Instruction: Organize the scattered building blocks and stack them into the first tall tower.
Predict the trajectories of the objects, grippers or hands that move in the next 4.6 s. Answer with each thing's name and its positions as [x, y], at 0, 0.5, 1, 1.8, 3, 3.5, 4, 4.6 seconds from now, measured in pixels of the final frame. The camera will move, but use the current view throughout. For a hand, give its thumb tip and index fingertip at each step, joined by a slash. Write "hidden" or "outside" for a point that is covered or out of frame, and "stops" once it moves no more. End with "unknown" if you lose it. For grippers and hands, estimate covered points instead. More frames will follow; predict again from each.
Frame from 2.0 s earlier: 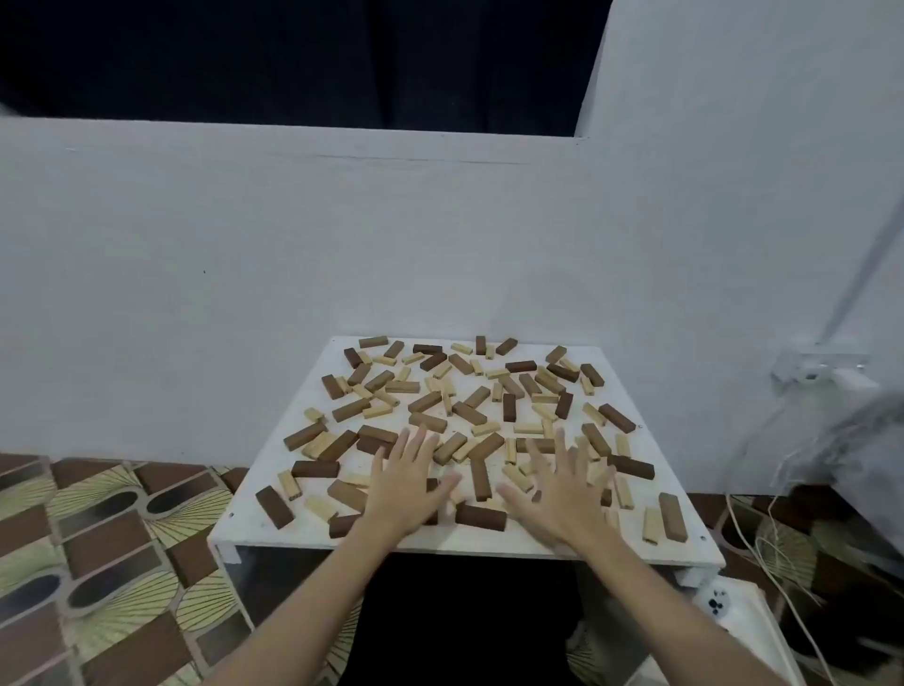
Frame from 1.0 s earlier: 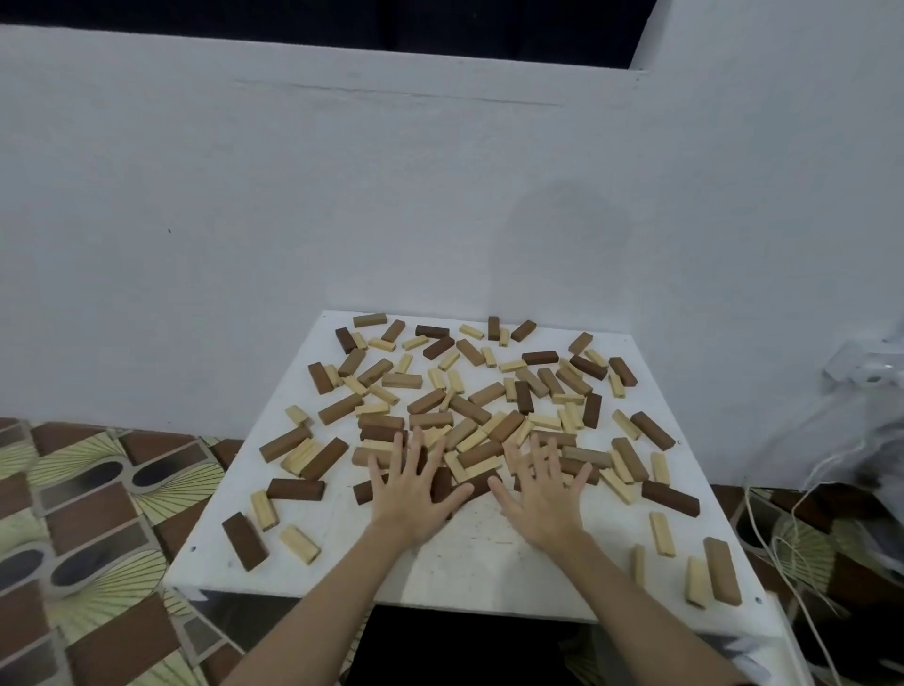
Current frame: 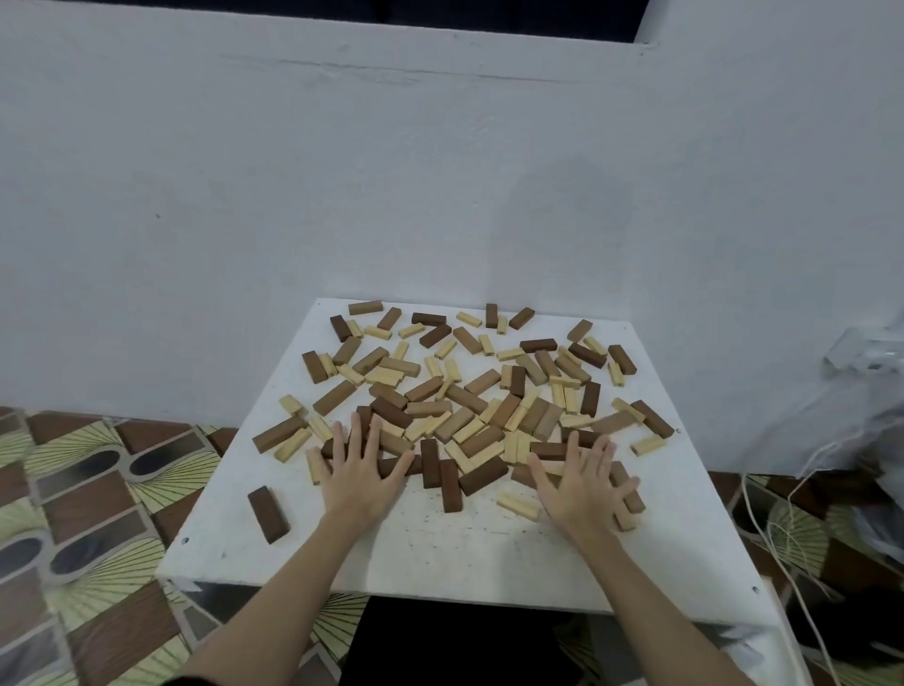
pile of wooden blocks: [469, 396] [465, 405] [466, 388] [468, 399] [472, 395] [467, 376] [469, 367] [470, 366]
dark brown wooden block: [400, 465] [396, 470] [396, 470] [396, 470] hidden [384, 464] [394, 438] [417, 413]
dark brown wooden block: [451, 485] [451, 485] [451, 485] [451, 485] [451, 485] [451, 485] [457, 455] [461, 426]
dark brown wooden block: [483, 475] [483, 475] [483, 475] [483, 475] hidden [481, 476] [486, 443] [494, 422]
left hand: [411, 449]/[374, 411] [344, 467]/[312, 430] [378, 413]/[349, 379] [341, 365]/[316, 346] [424, 321]/[411, 306] [469, 417]/[464, 393] [466, 421]/[459, 407] [421, 444]/[408, 401]
right hand: [533, 454]/[574, 437] [549, 482]/[580, 462] [544, 427]/[570, 404] [565, 384]/[600, 362] [514, 329]/[532, 320] [472, 439]/[488, 406] [472, 434]/[489, 407] [522, 444]/[544, 429]

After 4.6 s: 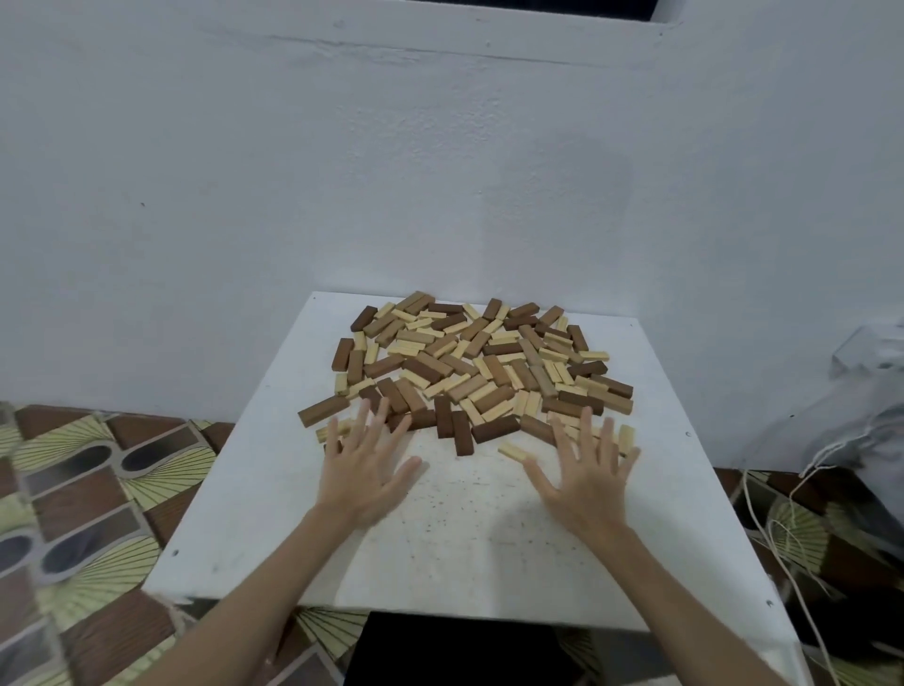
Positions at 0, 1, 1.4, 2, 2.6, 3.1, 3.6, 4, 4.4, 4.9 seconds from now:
dark brown wooden block: [414, 420] [414, 420] [418, 418] [416, 435] [431, 478] [429, 484] [431, 485] [432, 486] [434, 486] [395, 503]
dark brown wooden block: [462, 433] [462, 433] [459, 425] [447, 451] [460, 488] [450, 489] [449, 490] [450, 491] [451, 491] [412, 507]
dark brown wooden block: [444, 416] [444, 416] [444, 416] [457, 433] [464, 436] [464, 436] [482, 470] [471, 495] [470, 492] [430, 510]
left hand: [422, 455]/[408, 406] [422, 409]/[405, 382] [406, 432]/[407, 405] [411, 443]/[401, 420] [435, 482]/[420, 459] [458, 514]/[424, 440] [451, 526]/[453, 450] [447, 536]/[449, 450] [448, 529]/[448, 448] [409, 542]/[406, 452]
right hand: [527, 453]/[549, 434] [539, 431]/[560, 431] [451, 485]/[452, 456] [442, 469]/[457, 462] [444, 497]/[471, 472] [493, 471]/[485, 430] [479, 478]/[484, 449] [460, 526]/[483, 446] [453, 529]/[457, 438] [408, 546]/[420, 449]

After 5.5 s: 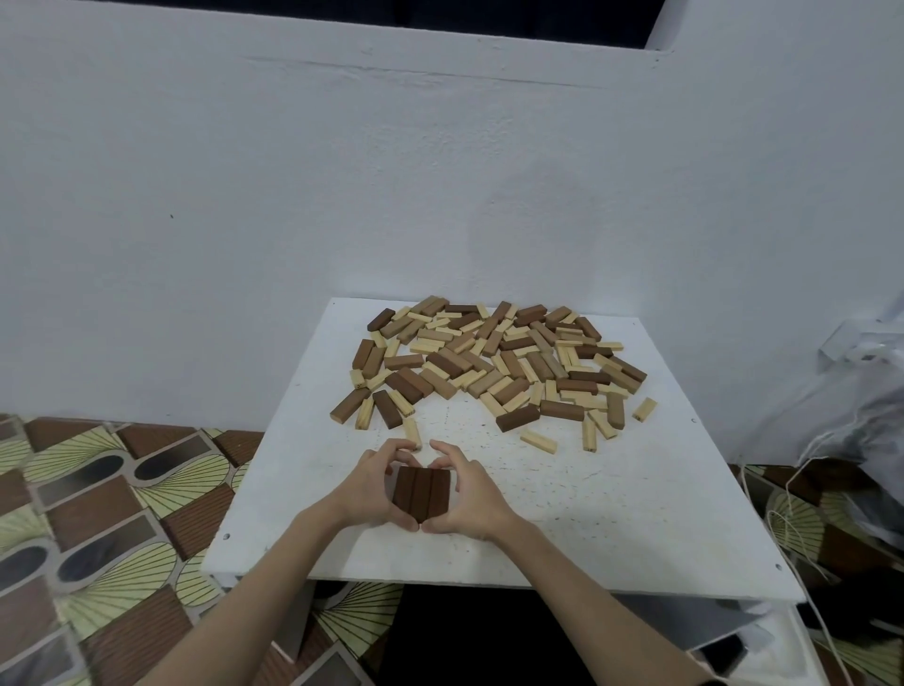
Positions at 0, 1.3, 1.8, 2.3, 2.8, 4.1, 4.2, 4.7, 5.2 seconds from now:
dark brown wooden block: [404, 388] [404, 388] [409, 388] [430, 418] [474, 454] [505, 487] [507, 487] [519, 476] [517, 473]
medium brown wooden block: [417, 382] [417, 382] [417, 382] [418, 384] [483, 429] [503, 470] [503, 469] [514, 458] [514, 456]
light brown wooden block: [439, 383] [439, 383] [437, 375] [471, 408] [518, 435] [514, 453] [516, 453] [517, 444] [517, 442]
left hand: [420, 527]/[418, 450] [407, 423]/[412, 413] [421, 386]/[405, 373] [426, 391]/[414, 369] [482, 439]/[483, 425] [497, 500]/[483, 440] [493, 497]/[482, 443] [512, 485]/[490, 442] [505, 480]/[483, 443]
right hand: [422, 526]/[430, 442] [480, 434]/[474, 414] [450, 399]/[436, 363] [482, 418]/[471, 381] [522, 459]/[522, 422] [533, 461]/[509, 439] [541, 462]/[514, 435] [556, 468]/[544, 434] [545, 469]/[547, 443]

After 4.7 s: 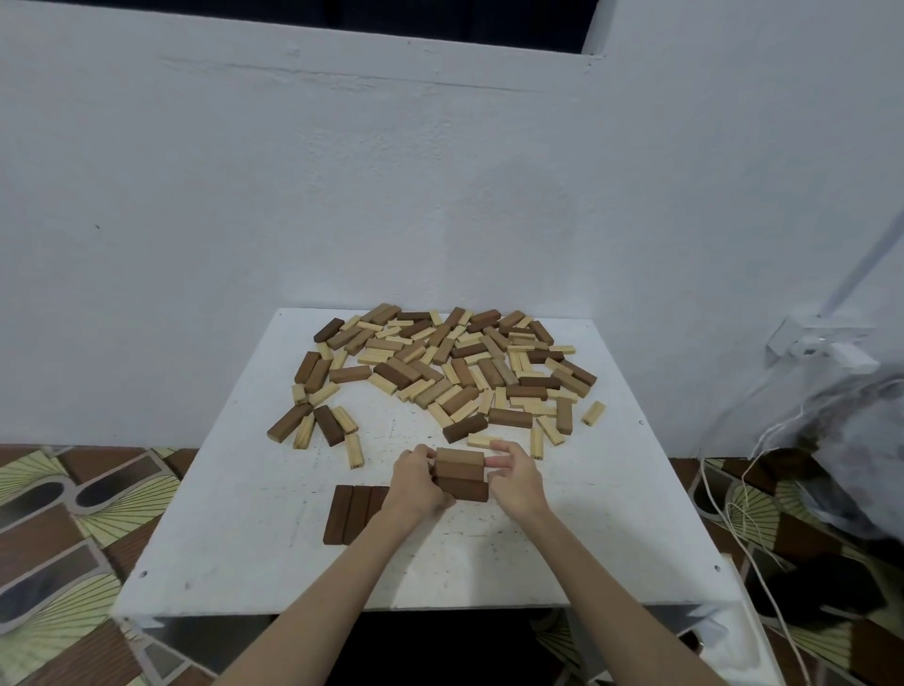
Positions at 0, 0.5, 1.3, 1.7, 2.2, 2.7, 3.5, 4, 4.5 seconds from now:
dark brown wooden block: [463, 489] [462, 487] [463, 483] [463, 483] [463, 483] [464, 483] [463, 483] [449, 479] [393, 490]
medium brown wooden block: [459, 471] [460, 468] [461, 465] [460, 465] [460, 465] [461, 465] [461, 465] [447, 459] [393, 471]
light brown wooden block: [459, 457] [460, 454] [461, 451] [461, 451] [460, 451] [461, 451] [462, 451] [449, 443] [396, 454]
left hand: [455, 499]/[435, 455] [449, 494]/[428, 456] [449, 491]/[437, 459] [445, 482]/[433, 453] [444, 478]/[433, 449] [444, 482]/[435, 453] [444, 484]/[434, 458] [426, 479]/[419, 449] [369, 489]/[365, 461]
right hand: [501, 479]/[489, 444] [490, 480]/[494, 453] [491, 472]/[495, 452] [490, 472]/[494, 454] [488, 470]/[491, 452] [486, 472]/[489, 456] [486, 472]/[489, 455] [475, 470]/[478, 452] [419, 481]/[425, 462]

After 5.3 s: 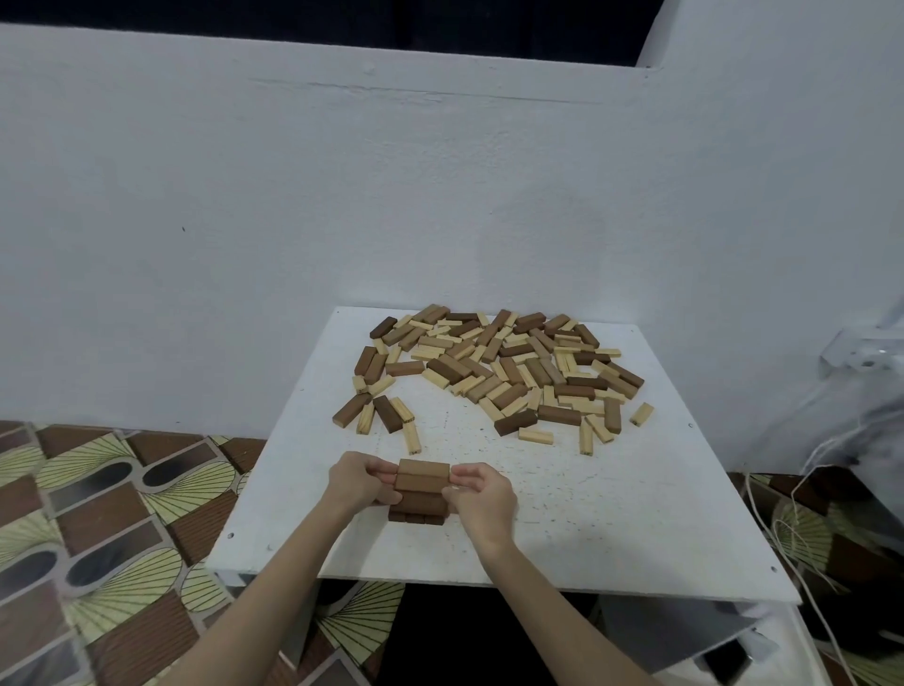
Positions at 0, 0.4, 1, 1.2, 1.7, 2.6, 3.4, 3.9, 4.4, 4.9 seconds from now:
dark brown wooden block: [420, 502] [418, 505] [418, 505] [418, 505] [419, 504] [417, 504] [421, 504] [416, 501] [401, 491] [398, 489]
medium brown wooden block: [421, 484] [417, 486] [420, 487] [420, 487] [420, 486] [418, 486] [423, 486] [417, 483] [402, 473] [399, 472]
light brown wooden block: [424, 468] [420, 470] [423, 471] [423, 471] [422, 470] [421, 470] [424, 471] [418, 468] [404, 458] [400, 457]
left hand: [393, 507]/[393, 477] [391, 508]/[390, 479] [397, 463]/[389, 469] [390, 426]/[386, 461] [397, 416]/[386, 451] [414, 432]/[389, 428] [417, 531]/[420, 439] [412, 521]/[413, 440] [395, 512]/[397, 428] [395, 517]/[399, 421]
right hand: [449, 494]/[452, 475] [444, 497]/[447, 478] [466, 472]/[465, 458] [468, 439]/[458, 458] [458, 416]/[454, 444] [440, 445]/[467, 436] [422, 527]/[424, 420] [419, 520]/[413, 424] [403, 510]/[400, 415] [404, 521]/[404, 415]

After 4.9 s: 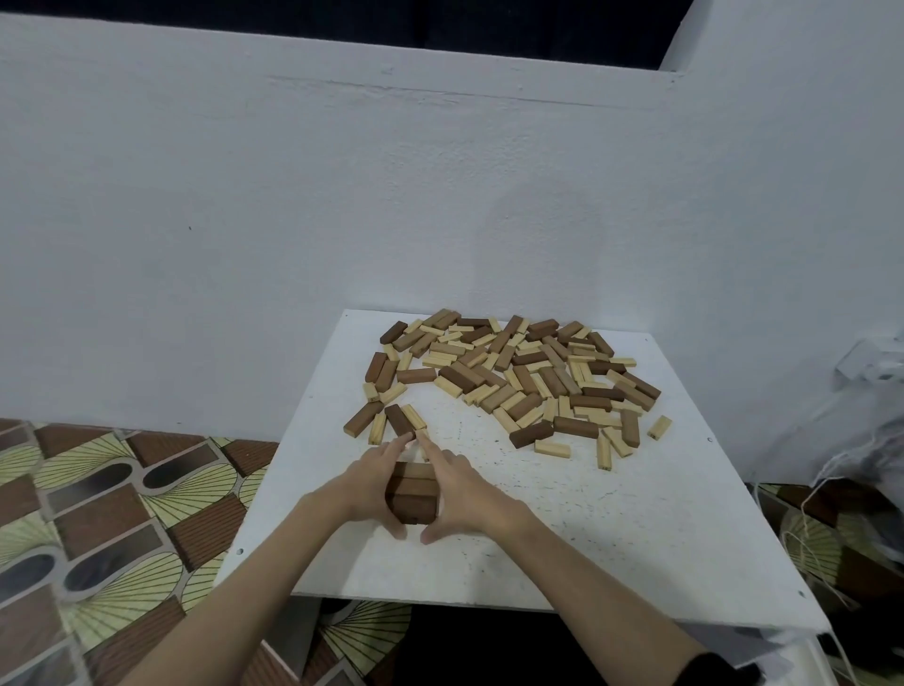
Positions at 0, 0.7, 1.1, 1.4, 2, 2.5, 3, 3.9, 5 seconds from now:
medium brown wooden block: [363, 417] [363, 417] [363, 417] [363, 417] [363, 417] [363, 417] [365, 413] [357, 397] [501, 462]
left hand: [410, 534]/[413, 433] [386, 432]/[362, 468] [404, 440]/[381, 438] [413, 533]/[417, 430] [417, 521]/[416, 424] [421, 518]/[415, 425] [362, 408]/[352, 413] [358, 408]/[342, 390] [510, 468]/[502, 439]
right hand: [420, 539]/[420, 427] [451, 436]/[459, 471] [427, 447]/[463, 447] [418, 531]/[422, 420] [415, 521]/[416, 420] [417, 521]/[425, 409] [436, 431]/[436, 428] [397, 425]/[410, 399] [541, 434]/[537, 426]

